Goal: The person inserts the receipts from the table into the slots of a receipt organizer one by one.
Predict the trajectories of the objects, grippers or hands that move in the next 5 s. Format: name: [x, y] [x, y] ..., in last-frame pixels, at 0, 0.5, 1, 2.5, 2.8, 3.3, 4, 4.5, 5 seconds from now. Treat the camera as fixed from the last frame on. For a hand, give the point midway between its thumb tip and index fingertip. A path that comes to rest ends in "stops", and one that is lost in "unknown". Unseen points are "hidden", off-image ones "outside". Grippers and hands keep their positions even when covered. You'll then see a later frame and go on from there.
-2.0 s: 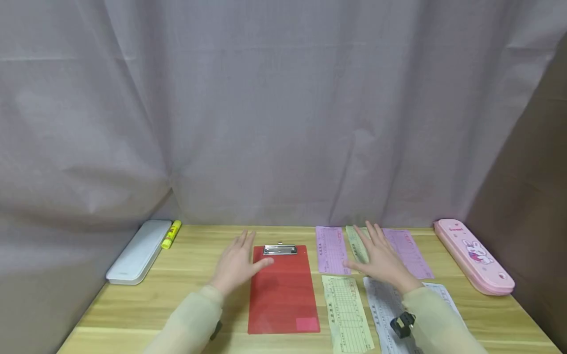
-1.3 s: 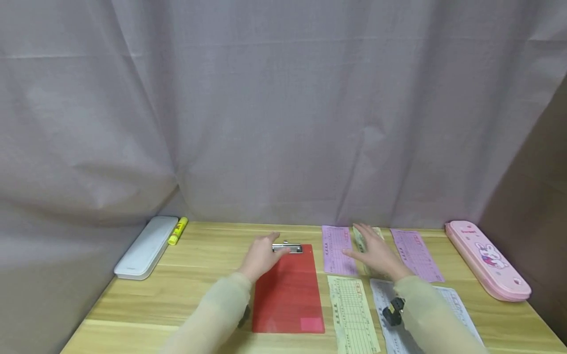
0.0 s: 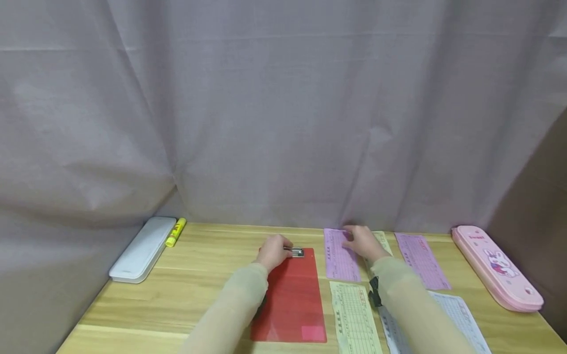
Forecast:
pink receipt: [341, 255] [341, 255] [340, 258] [342, 243] [344, 244] [335, 260] [310, 272] [299, 274] [294, 271]
right hand: [351, 235] [346, 236] [348, 237] [374, 236] [375, 239] [366, 258] [341, 267] [331, 271] [324, 269]

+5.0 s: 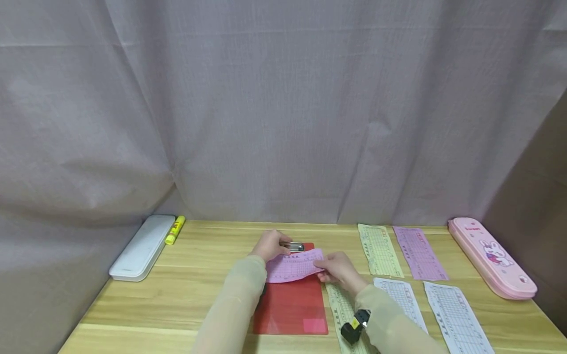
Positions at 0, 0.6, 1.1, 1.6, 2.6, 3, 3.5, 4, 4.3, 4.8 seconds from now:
right hand: [324, 264] [320, 262] [321, 261] [320, 260] [319, 256] [325, 254] [343, 249] [370, 244] [388, 239] [387, 231]

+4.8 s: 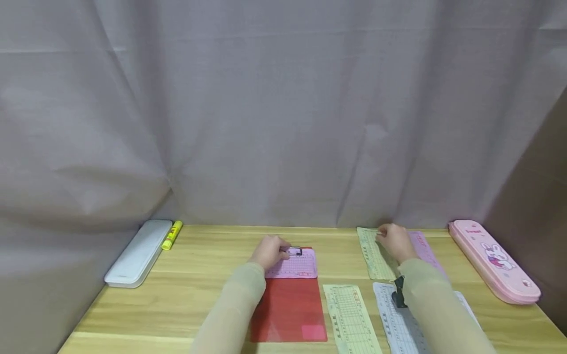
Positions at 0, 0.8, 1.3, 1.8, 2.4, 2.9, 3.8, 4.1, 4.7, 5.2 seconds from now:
yellow receipt: [377, 254] [375, 253] [368, 252] [368, 250] [368, 242] [371, 242] [359, 246] [351, 256] [331, 267] [316, 273]
right hand: [387, 234] [383, 232] [385, 234] [392, 232] [400, 235] [404, 238] [391, 246] [384, 254] [364, 264] [347, 268]

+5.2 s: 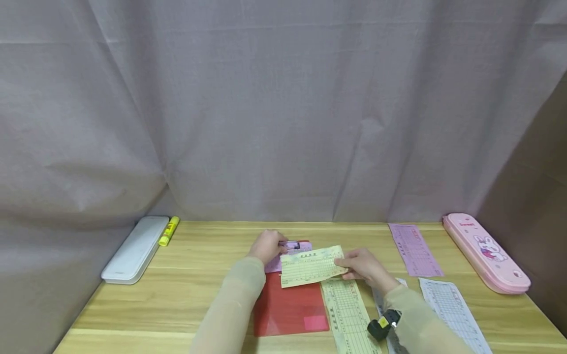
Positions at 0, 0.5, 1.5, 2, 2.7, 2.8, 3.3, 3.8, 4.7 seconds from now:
yellow receipt: [313, 266] [300, 267] [290, 266] [290, 266] [293, 263] [294, 262] [293, 259] stops
right hand: [344, 262] [333, 263] [317, 260] [316, 261] [317, 258] stops

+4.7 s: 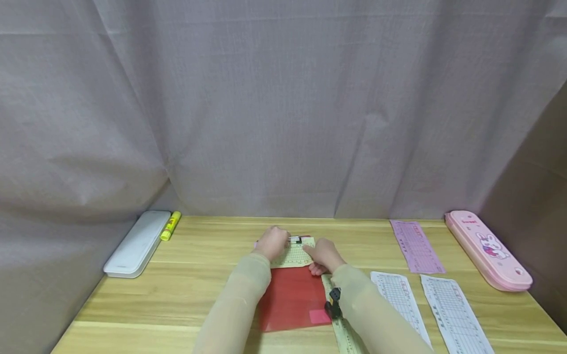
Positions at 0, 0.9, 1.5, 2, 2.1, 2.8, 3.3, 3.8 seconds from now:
pink receipt: [417, 247] [417, 247] [417, 247] [417, 247] [417, 247] [417, 247] [410, 246] [403, 247]
right hand: [317, 250] [325, 249] [349, 242] [382, 236] [386, 235] [417, 225] [413, 223] [413, 228]

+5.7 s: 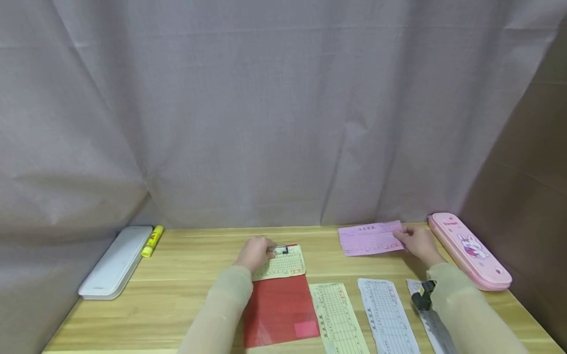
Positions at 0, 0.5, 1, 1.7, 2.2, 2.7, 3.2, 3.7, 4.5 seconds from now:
pink receipt: [371, 239] [364, 241] [348, 248] [322, 259] [306, 267] [291, 271] [282, 272] stops
right hand: [405, 234] [396, 237] [380, 243] [354, 252] [339, 258] [324, 261] [315, 264] stops

